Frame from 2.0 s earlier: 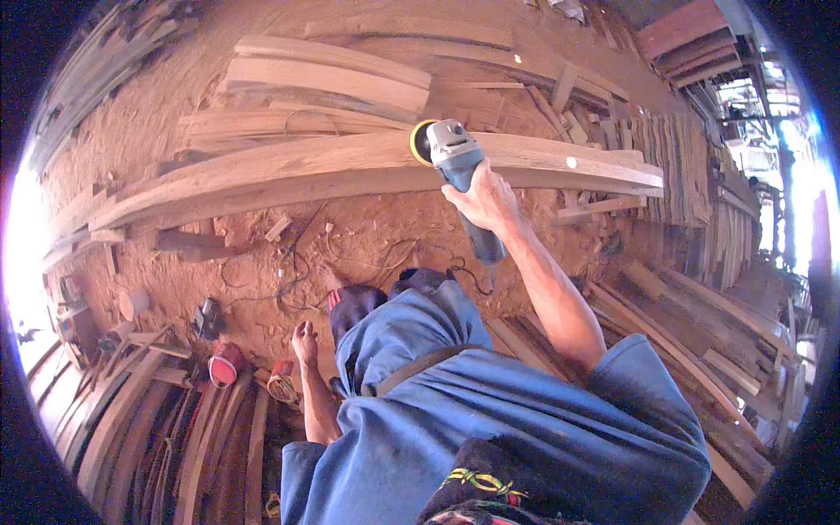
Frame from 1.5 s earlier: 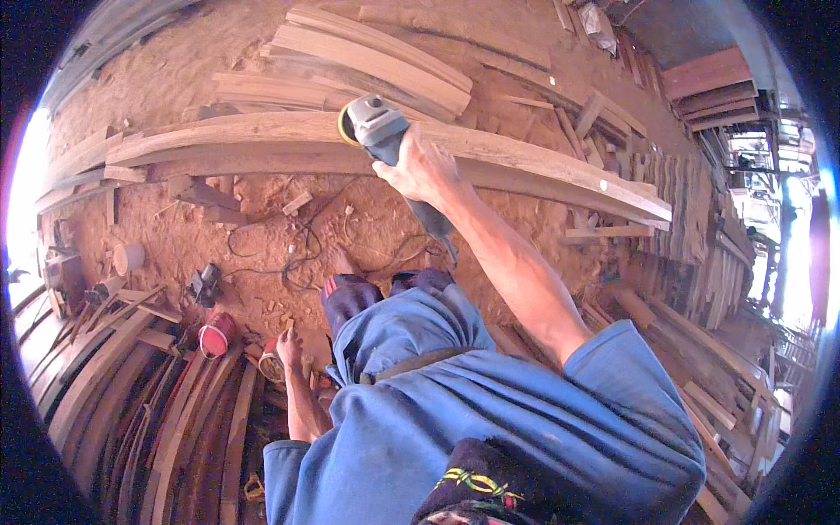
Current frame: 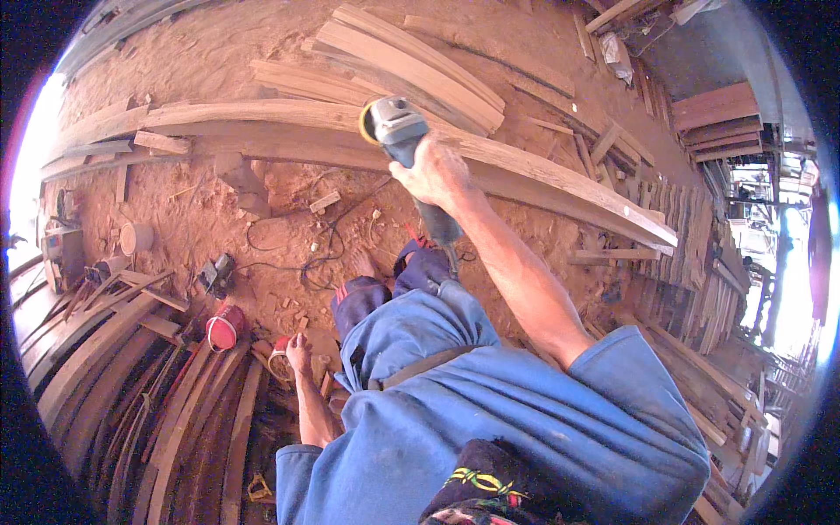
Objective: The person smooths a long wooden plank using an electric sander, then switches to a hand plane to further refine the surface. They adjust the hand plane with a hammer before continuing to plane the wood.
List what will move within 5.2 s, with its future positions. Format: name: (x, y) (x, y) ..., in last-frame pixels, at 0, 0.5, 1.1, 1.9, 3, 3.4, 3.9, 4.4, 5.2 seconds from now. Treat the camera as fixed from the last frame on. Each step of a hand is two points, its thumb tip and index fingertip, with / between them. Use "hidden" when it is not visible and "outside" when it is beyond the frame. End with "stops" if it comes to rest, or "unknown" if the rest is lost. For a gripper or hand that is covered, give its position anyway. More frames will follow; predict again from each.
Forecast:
blue and silver electric sander with yellow disc: (409, 155) (517, 177) (520, 176) (254, 128) (303, 133) (212, 128) (163, 128) (302, 142) (142, 136)
left hand: (300, 330)/(303, 331) (311, 312)/(310, 313) (299, 315)/(300, 317) (220, 296)/(225, 298) (213, 268)/(217, 269) (185, 281)/(190, 284) (186, 285)/(193, 288) (183, 274)/(188, 277) (181, 290)/(185, 295)
right hand: (393, 166)/(430, 141) (501, 184)/(521, 184) (503, 182)/(531, 178) (242, 141)/(282, 121) (280, 141)/(332, 127) (194, 139)/(234, 113) (152, 139)/(181, 113) (273, 140)/(314, 140) (135, 150)/(161, 127)

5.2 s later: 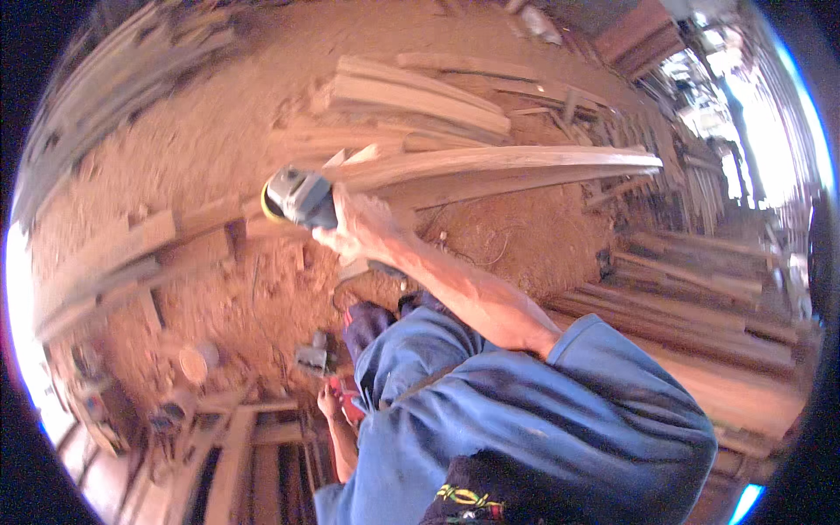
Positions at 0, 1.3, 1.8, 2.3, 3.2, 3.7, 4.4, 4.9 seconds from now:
blue and silver electric sander with yellow disc: (322, 214) (548, 360) (566, 339) (602, 291) (620, 271) (622, 252) (626, 240) (628, 231)
long curved wooden plank: (512, 157) (594, 159) (602, 156) (596, 164) (617, 157) (603, 160) (578, 169) (569, 157)
left hand: (327, 380)/(331, 383) (535, 156)/(522, 149) (550, 174)/(543, 151) (544, 186)/(539, 167) (591, 176)/(591, 158) (583, 177)/(579, 146) (591, 177)/(589, 163) (573, 169)/(568, 152)
right hand: (325, 231)/(346, 199) (556, 350)/(558, 358) (580, 333)/(581, 342) (599, 287)/(601, 294) (617, 273)/(619, 273) (619, 250)/(620, 250) (621, 216)/(623, 215) (627, 210)/(628, 208)

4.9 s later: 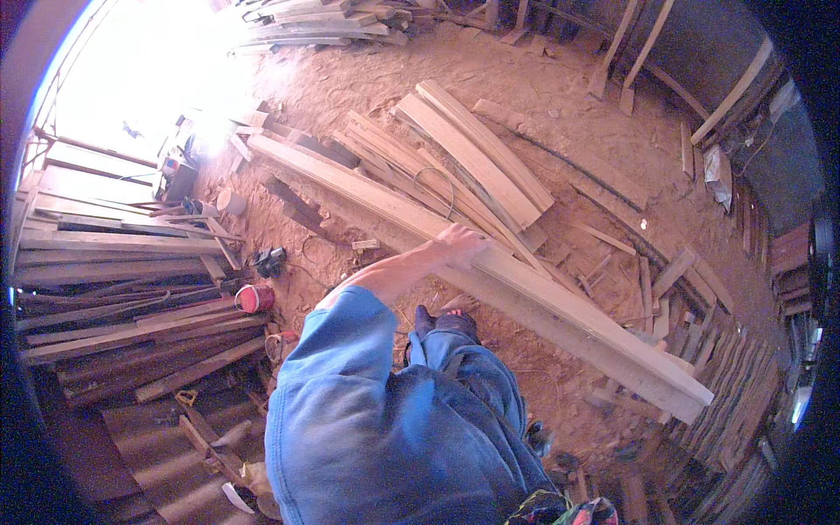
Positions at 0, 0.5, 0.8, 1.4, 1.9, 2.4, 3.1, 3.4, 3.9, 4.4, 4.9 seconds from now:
blue and silver electric sander with yellow disc: (538, 440) (603, 454) (637, 418) (617, 369) (511, 305) (506, 308) (597, 362) (637, 386) (583, 346) (586, 341) (659, 394)
long curved wooden plank: (466, 247) (454, 238) (490, 260) (490, 260) (490, 260) (489, 264) (554, 303) (572, 311) (539, 294) (550, 301) (599, 332)
left hand: (466, 268)/(483, 247) (423, 233)/(438, 213) (560, 398)/(588, 357) (562, 420)/(574, 374) (450, 245)/(451, 229) (465, 246)/(452, 238) (540, 298)/(524, 282) (568, 316)/(552, 299) (519, 263)/(500, 258) (533, 289)/(518, 277) (586, 326)/(569, 309)
right hand: (565, 416)/(576, 420) (591, 450)/(603, 451) (642, 418)/(647, 412) (629, 377)/(613, 355) (494, 312)/(530, 309) (489, 310)/(522, 317) (584, 361)/(611, 373) (627, 383)/(645, 395) (571, 355)/(593, 361) (573, 353)/(593, 358) (650, 395)/(666, 402)

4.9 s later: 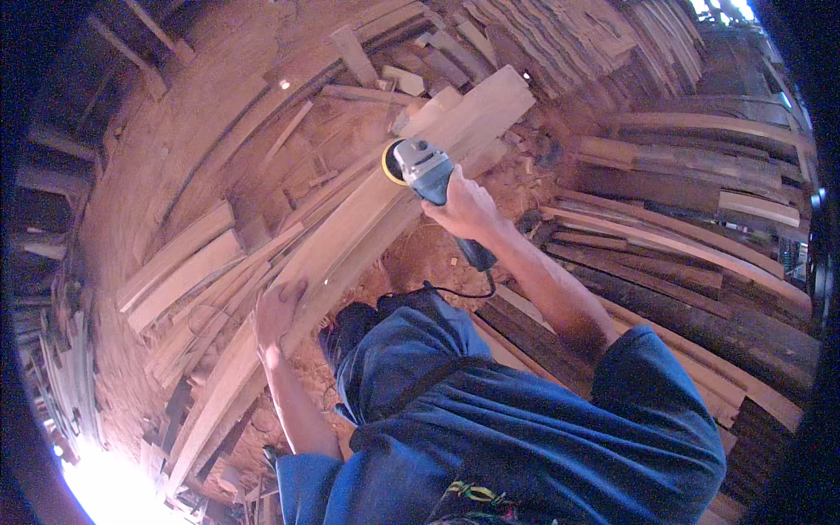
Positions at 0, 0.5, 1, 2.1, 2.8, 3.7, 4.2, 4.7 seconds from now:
blue and silver electric sander with yellow disc: (436, 185) (499, 124) (381, 242) (459, 149) (478, 138) (442, 179) (397, 219) (435, 183)
long curved wooden plank: (328, 244) (339, 234) (324, 247) (338, 230) (340, 230) (336, 240) (326, 248) (311, 262)
left hand: (301, 286)/(287, 289) (304, 283)/(280, 284) (281, 281)/(277, 291) (298, 286)/(274, 287) (302, 286)/(277, 284) (361, 283)/(322, 255) (331, 310)/(288, 294) (336, 310)/(297, 294)
right hand: (425, 207)/(457, 168) (483, 132)/(509, 117) (395, 261)/(411, 228) (458, 166)/(482, 145) (466, 154)/(491, 135) (434, 200)/(458, 166) (400, 241)/(416, 203) (422, 205)/(438, 177)

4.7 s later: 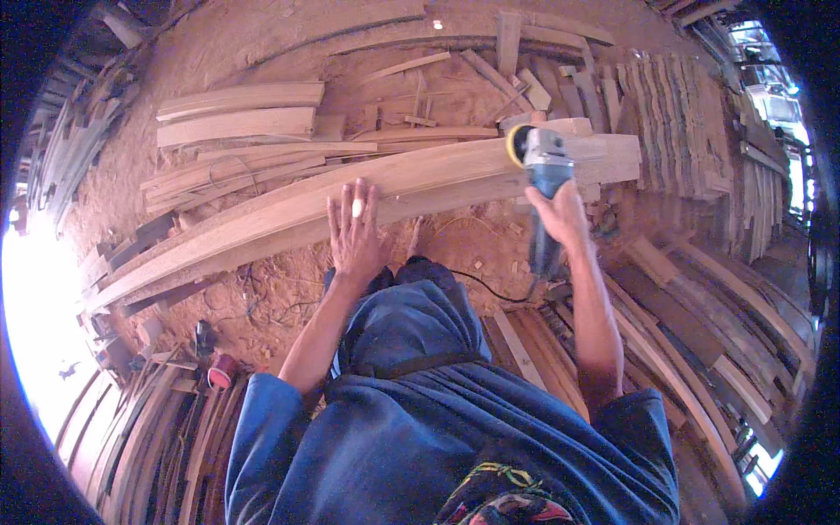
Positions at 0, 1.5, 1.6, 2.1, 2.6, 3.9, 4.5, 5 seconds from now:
blue and silver electric sander with yellow disc: (549, 181) (497, 200) (466, 201) (256, 240) (218, 259) (167, 274) (338, 236) (187, 264)
long curved wooden plank: (365, 182) (337, 177) (335, 177) (302, 182) (292, 179) stops
left hand: (393, 228)/(370, 190) (325, 250)/(297, 214) (313, 254)/(284, 220) (218, 268)/(189, 246) (199, 269)/(173, 254) (167, 287)/(144, 275) (254, 349)/(251, 346) (224, 337)/(227, 334)
right hand: (530, 190)/(551, 179) (471, 206)/(488, 194) (441, 212)/(466, 196) (244, 260)/(273, 229) (215, 281)/(238, 249) (166, 291)/(180, 264) (309, 242)/(349, 230) (180, 280)/(198, 253)

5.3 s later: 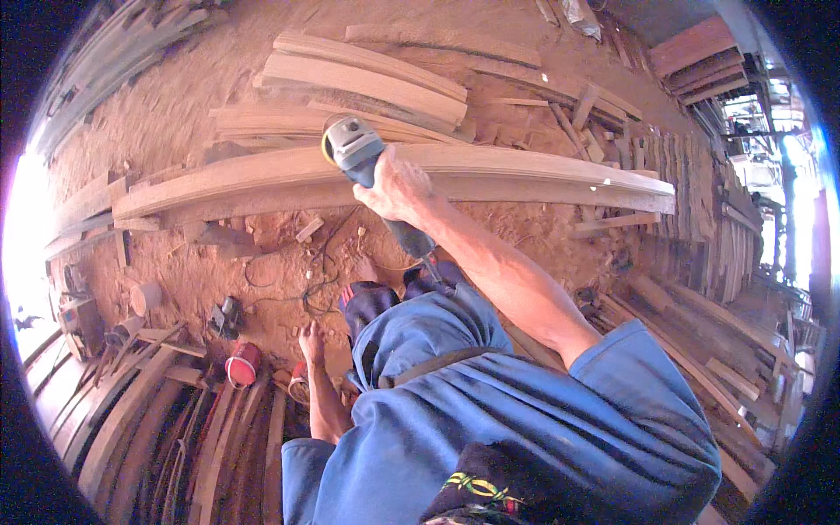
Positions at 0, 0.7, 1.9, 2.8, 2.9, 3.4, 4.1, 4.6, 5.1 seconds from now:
blue and silver electric sander with yellow disc: (367, 169) (569, 197) (548, 189) (266, 180) (276, 178) (486, 183) (227, 185) (337, 182) (367, 181)
left hand: (315, 320)/(315, 321) (335, 330)/(332, 330) (305, 325)/(304, 325) (254, 334)/(258, 333) (260, 337)/(264, 338) (256, 316)/(257, 316) (220, 309)/(224, 311) (210, 304)/(215, 306) (225, 310)/(229, 312)
right hand: (361, 189)/(394, 160) (553, 196)/(567, 194) (528, 187)/(537, 189) (258, 200)/(294, 173) (267, 201)/(304, 174) (461, 183)/(481, 177) (214, 206)/(249, 180) (313, 191)/(357, 185) (340, 187)/(381, 177)

